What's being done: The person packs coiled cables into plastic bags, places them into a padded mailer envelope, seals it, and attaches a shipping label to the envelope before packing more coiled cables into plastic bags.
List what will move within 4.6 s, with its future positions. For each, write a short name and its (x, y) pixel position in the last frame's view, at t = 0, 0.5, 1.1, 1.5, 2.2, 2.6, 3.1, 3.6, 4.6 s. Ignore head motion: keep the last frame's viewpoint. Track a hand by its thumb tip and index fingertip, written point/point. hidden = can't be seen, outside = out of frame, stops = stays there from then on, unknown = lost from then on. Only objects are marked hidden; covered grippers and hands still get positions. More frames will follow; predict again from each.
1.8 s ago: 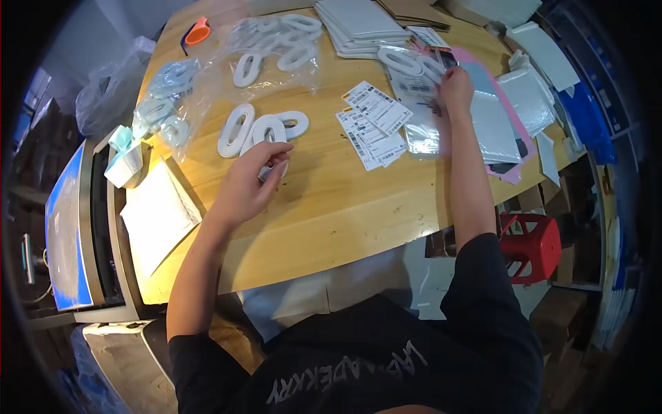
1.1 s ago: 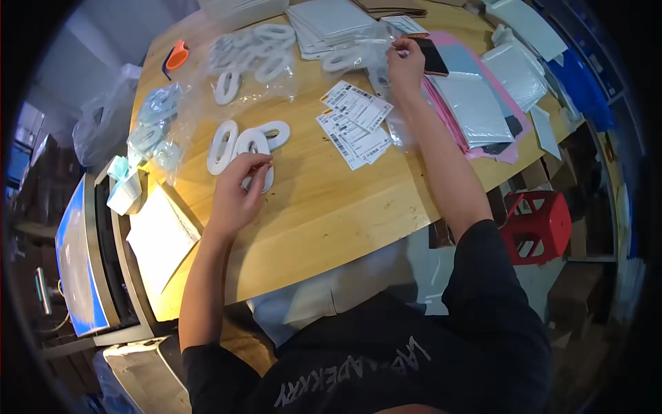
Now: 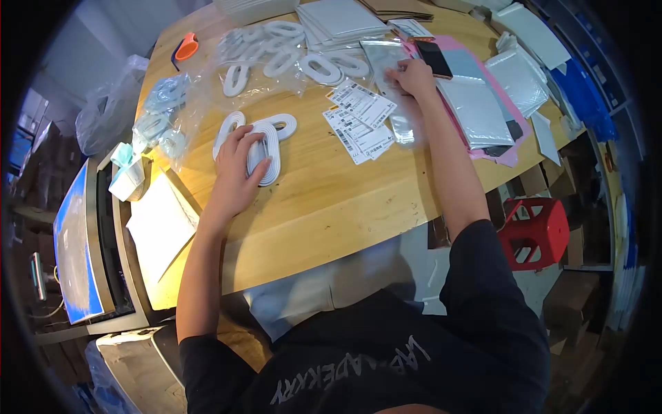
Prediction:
white coiled cable: (264, 152) (265, 151) (260, 154) (258, 159) (268, 156) (320, 89) (327, 89) (279, 134) (294, 123)
clear plastic bag: hidden (396, 89) (395, 75) (268, 181) (270, 194) (292, 211) (310, 204) (307, 209) (298, 213)
left hand: (266, 162)/(261, 137) (275, 174)/(261, 132) (267, 162)/(249, 123) (225, 145)/(229, 136) (247, 171)/(250, 177) (266, 187)/(270, 191) (279, 178)/(277, 186) (285, 180)/(275, 183) (277, 179)/(250, 182)
right hand: (390, 70)/(403, 67) (400, 69)/(408, 68) (399, 39)/(402, 32) (278, 167)/(268, 146) (280, 164)/(269, 143) (320, 71)/(320, 49) (325, 78)/(324, 69) (285, 119)/(294, 101) (306, 94)/(308, 81)

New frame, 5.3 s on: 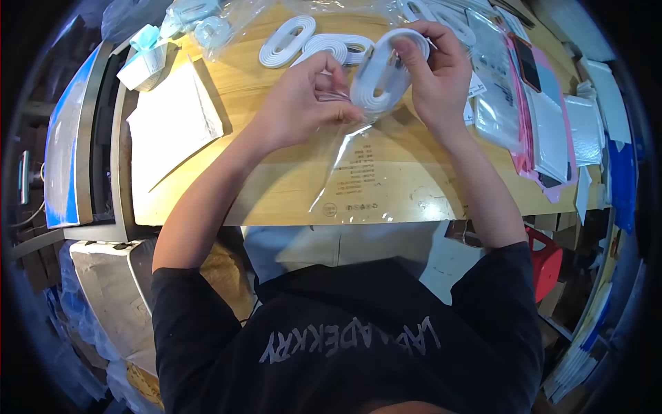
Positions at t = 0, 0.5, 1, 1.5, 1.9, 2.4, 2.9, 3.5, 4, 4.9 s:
white coiled cable: (389, 72) (366, 84) (331, 155) (332, 136) (340, 133) (338, 143) (380, 89) (408, 44) stops
clear plastic bag: (352, 166) (347, 147) (322, 160) (331, 129) (337, 128) (336, 137) (387, 68) (409, 42) stops
white coiled cable: (323, 51) (323, 51) (323, 51) (323, 51) (323, 51) (323, 51) (323, 51) (323, 51) (323, 51) (334, 65)
left hand: (357, 113)/(340, 94) (356, 88)/(343, 52) (343, 68)/(348, 79) (331, 60)/(328, 74) (323, 53)/(317, 64) (346, 80)/(349, 79) (354, 104)/(362, 78) (344, 75)/(343, 38) (335, 65)/(335, 34) (325, 80)/(311, 55)
right hand: (394, 44)/(400, 30) (379, 58)/(382, 42) (351, 121)/(347, 109) (364, 76)/(365, 81) (377, 64)/(375, 71) (365, 85)/(366, 85) (443, 23)/(431, 18) (491, 52)/(497, 58) (498, 55)/(492, 49) (502, 23)/(509, 8)

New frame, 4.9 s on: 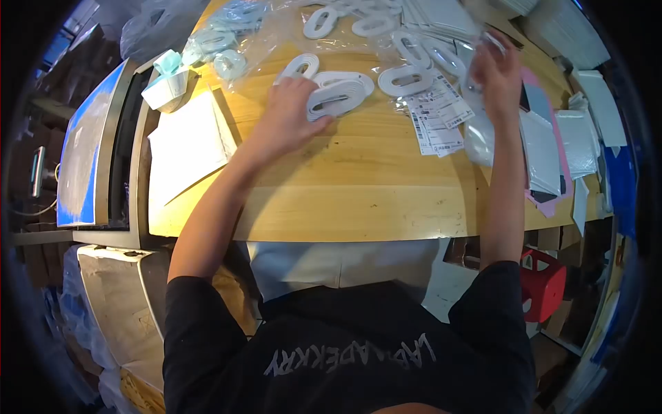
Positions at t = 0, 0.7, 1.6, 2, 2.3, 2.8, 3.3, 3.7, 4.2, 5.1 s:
white coiled cable: (335, 99) (358, 116) (411, 88) (397, 127) (397, 116) (377, 108) (385, 94) (379, 99) (365, 114) (360, 127)
clear plastic bag: (476, 93) (361, 156) (357, 178) (356, 174) (370, 176) (372, 183) (347, 180) (321, 173) (319, 176) (332, 178)
left hand: (327, 113)/(315, 90) (350, 138)/(347, 108) (331, 132)/(330, 118) (337, 131)/(329, 122) (342, 136)/(333, 129) (351, 142)/(351, 123) (351, 119)/(339, 84) (339, 107)/(327, 81) (343, 112)/(336, 93) (363, 136)/(366, 138)
right hand: (478, 50)/(486, 33) (364, 111)/(360, 106) (420, 63)/(411, 65) (394, 101)/(385, 95) (401, 89)/(393, 84) (386, 88)/(384, 81) (395, 78)/(393, 71) (386, 81)/(384, 81) (373, 94)/(372, 90) (357, 110)/(371, 92)

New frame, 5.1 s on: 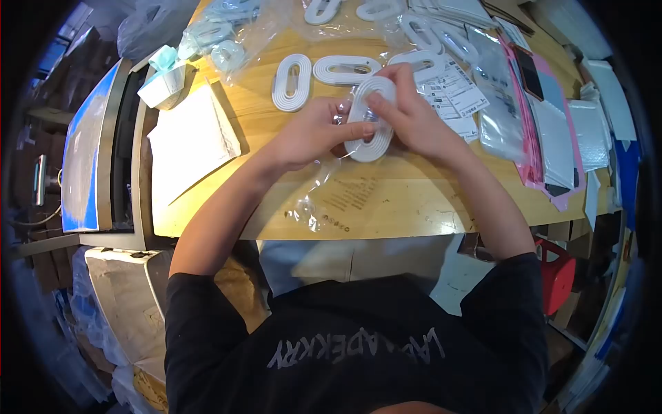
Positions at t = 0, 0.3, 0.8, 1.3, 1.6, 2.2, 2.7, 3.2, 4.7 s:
white coiled cable: (370, 118) (351, 119) (336, 150) (336, 150) (340, 149) (349, 154) (354, 161) (351, 163) (486, 49)
clear plastic bag: (341, 174) (345, 146) (338, 141) (339, 142) (342, 142) (348, 148) (354, 153) (351, 156) (488, 59)
left hand: (374, 128)/(376, 130) (357, 94)/(364, 94) (331, 80)/(339, 88) (326, 72)/(330, 86) (324, 73)/(325, 86) (336, 84)/(333, 95) (346, 91)/(342, 96) (357, 102)/(357, 104) (345, 99)/(350, 79)
right hand: (366, 100)/(380, 80) (372, 94)/(377, 75) (373, 100)/(374, 95) (382, 94)/(389, 104) (382, 92)/(390, 104) (374, 92)/(376, 100) (373, 99)/(372, 103) (371, 106)/(371, 109) (491, 72)/(506, 64)

